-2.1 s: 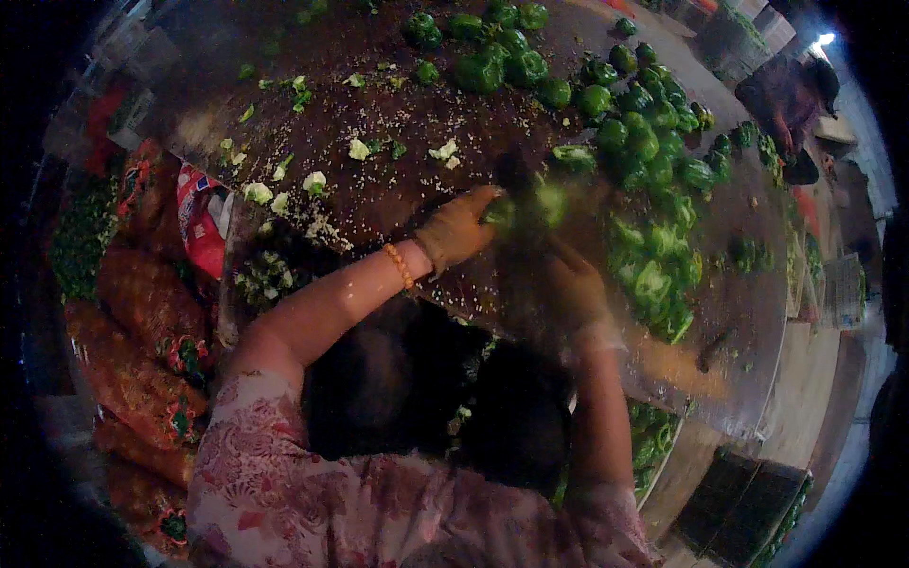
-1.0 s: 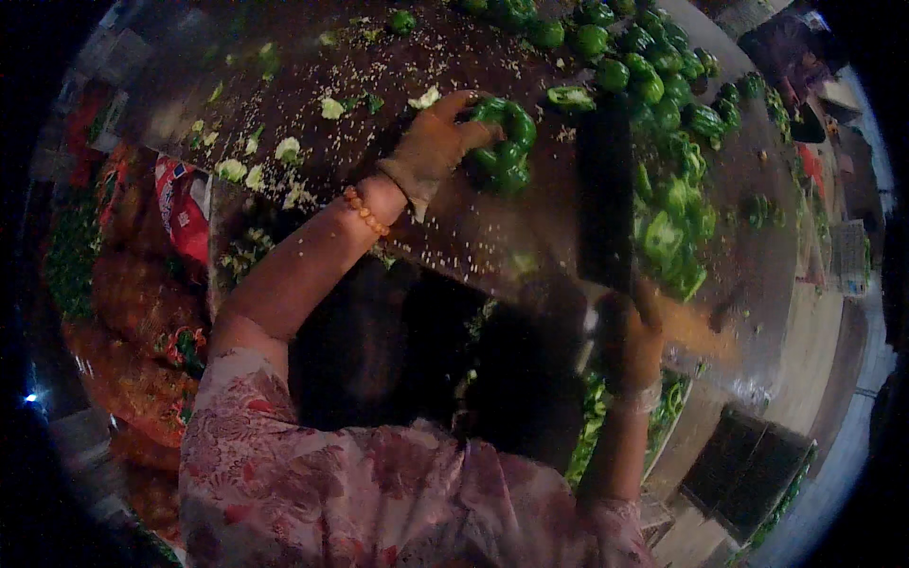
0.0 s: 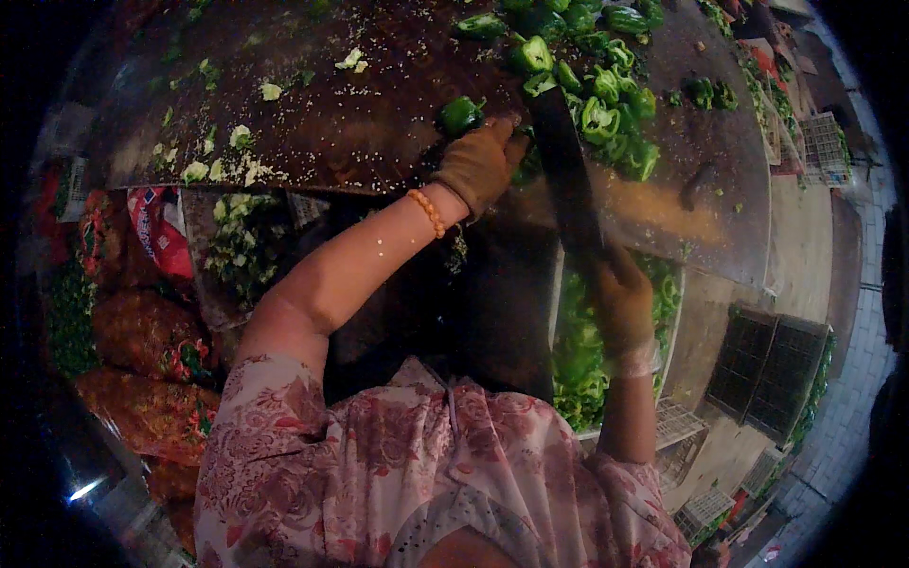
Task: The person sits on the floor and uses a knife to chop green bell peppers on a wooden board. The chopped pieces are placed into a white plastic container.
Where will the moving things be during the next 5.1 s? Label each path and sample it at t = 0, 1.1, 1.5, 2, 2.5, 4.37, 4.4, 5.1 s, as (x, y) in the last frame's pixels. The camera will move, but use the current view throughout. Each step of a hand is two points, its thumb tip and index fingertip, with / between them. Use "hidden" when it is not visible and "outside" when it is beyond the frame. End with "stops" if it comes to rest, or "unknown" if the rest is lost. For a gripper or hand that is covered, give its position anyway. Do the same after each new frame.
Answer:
cleaver with wooden handle: (567, 176) (557, 149) (583, 159) (587, 162) (601, 173) (679, 59) (681, 55) (667, 20)
green bell pepper: hidden hidden hidden (551, 23) (541, 154) hidden hidden hidden
left hand: (520, 142)/(510, 123) (531, 114)/(522, 103) (560, 37)/(543, 10) (562, 37)/(548, 10) (542, 144)/(531, 127) (456, 92)/(464, 85) (454, 81)/(463, 74) (461, 33)/(462, 24)
right hand: (594, 264)/(597, 238) (581, 203)/(581, 180) (607, 218)/(607, 198) (606, 222)/(604, 206) (621, 251)/(617, 232) (690, 117)/(690, 110) (691, 102)/(693, 97) (672, 46)/(675, 39)

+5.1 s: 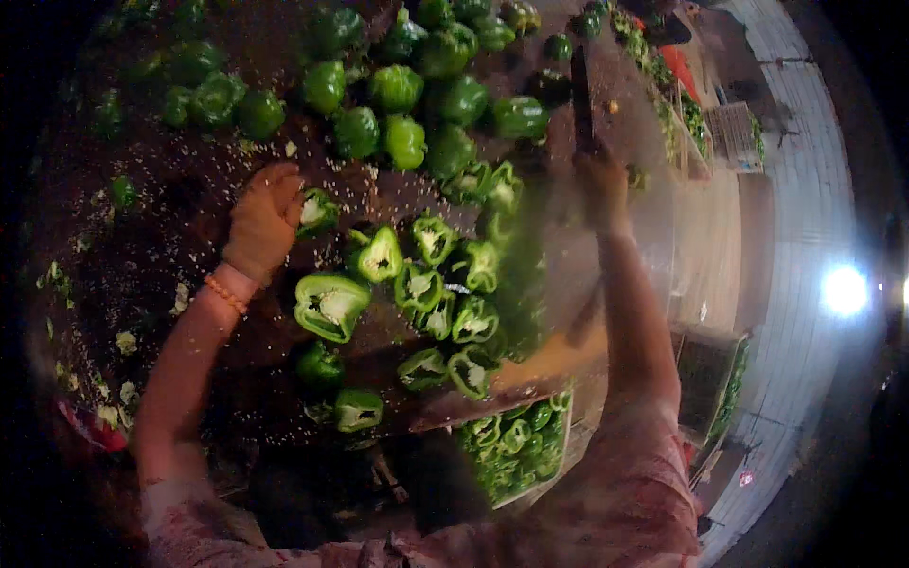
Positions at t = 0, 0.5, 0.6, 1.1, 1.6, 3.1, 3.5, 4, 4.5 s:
cleaver with wooden handle: (582, 109) (602, 101) (601, 96) (519, 10) (460, 78) outside outside outside (250, 124)
long light green bell pepper: hidden (145, 69) (145, 69) (145, 69) (145, 69) (145, 69) (145, 69) (145, 69) (184, 138)
yellowish green bell pepper: (520, 17) (520, 17) (520, 17) (503, 18) (441, 95) (449, 63) (449, 63) hidden hidden
left hand: (295, 196)/(296, 177) (283, 199)/(277, 182) (285, 201)/(279, 184) (289, 211)/(278, 190) (286, 218)/(285, 193) (272, 233)/(270, 202) (280, 235)/(277, 202) (113, 89)/(109, 83) (185, 145)/(177, 145)
right hand: (582, 153)/(588, 134) (603, 139)/(605, 129) (601, 134)/(604, 123) (549, 50)/(543, 37) (530, 139)/(514, 105) outside outside outside (297, 124)/(271, 107)

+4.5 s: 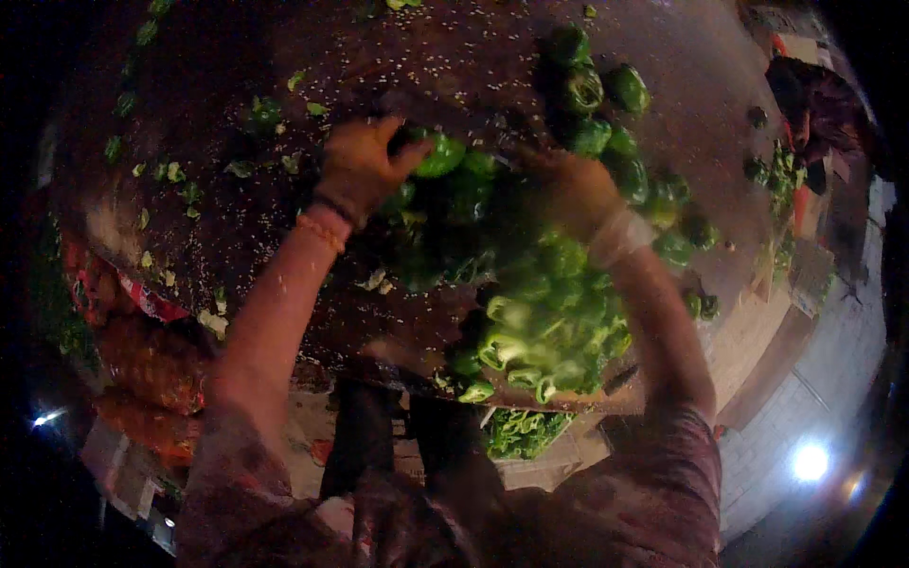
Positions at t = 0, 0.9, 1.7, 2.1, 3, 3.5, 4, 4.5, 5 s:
cleaver with wooden handle: (494, 153) (564, 158) (703, 274) (673, 316) (616, 414) (535, 469) (560, 462) (558, 413) (496, 388)
small green bell pepper: hidden (432, 390) (432, 390) (444, 380) (443, 408) (412, 392) (417, 402) stops
left hand: (429, 151)/(404, 126) (526, 155)/(517, 122) (462, 338)/(465, 318) (449, 380)/(434, 360) (430, 384)/(427, 354) (423, 358)/(404, 342) (389, 300)/(368, 277) (530, 400)/(535, 397) (489, 392)/(499, 385)
right hand: (541, 188)/(522, 152) (587, 247)/(596, 202) (679, 294)/(691, 281) (633, 354)/(643, 341) (579, 440)/(586, 412) (505, 482)/(519, 461) (522, 472)/(543, 456) (533, 417)/(543, 410) (601, 404)/(609, 399)

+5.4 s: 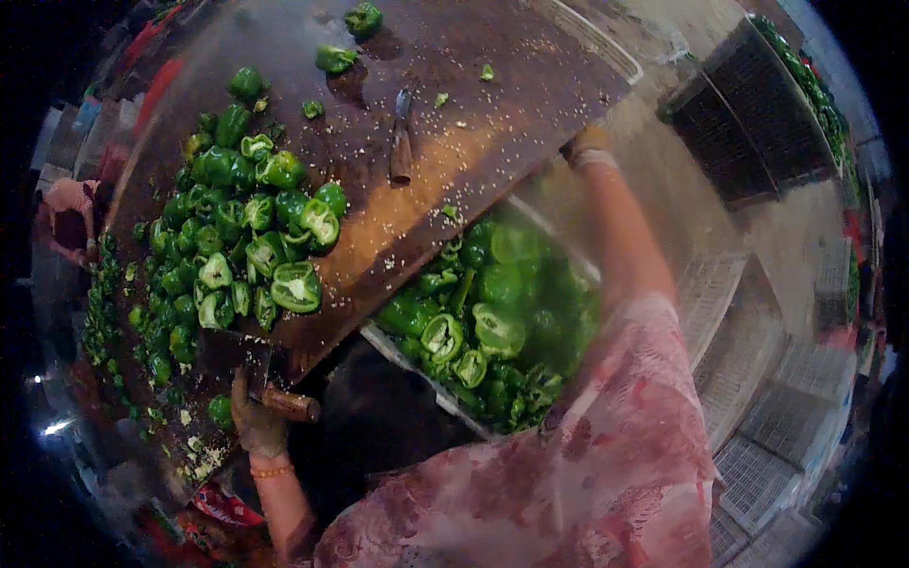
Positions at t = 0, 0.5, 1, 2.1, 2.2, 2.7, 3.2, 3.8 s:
cleaver with wooden handle: (246, 364) (248, 363) (246, 362) (232, 383) (234, 384) (233, 386) (236, 364) (239, 335)
empty white plastic basket: (599, 82) (607, 118) (595, 165) (552, 234) stops
small green bell pepper: (222, 412) (222, 412) (222, 412) (221, 398) (221, 396) (222, 395) (227, 394) (236, 363)
round green bell pepper: hidden hidden hidden (174, 363) (174, 363) (174, 363) (174, 363) (178, 341)
left hand: (263, 380)/(255, 363) (267, 379)/(256, 363) (254, 367)/(265, 362) (229, 397)/(213, 386) (230, 394)/(215, 385) (228, 388)/(214, 382) (237, 387)/(222, 381) (201, 327)/(181, 322)
right hand: (564, 135)/(571, 124) (582, 191)/(588, 180) (588, 228)/(594, 206) (280, 416)/(275, 389) (283, 418)/(278, 392) (273, 414)/(274, 396) (277, 389)/(271, 365) (285, 372)/(281, 349)

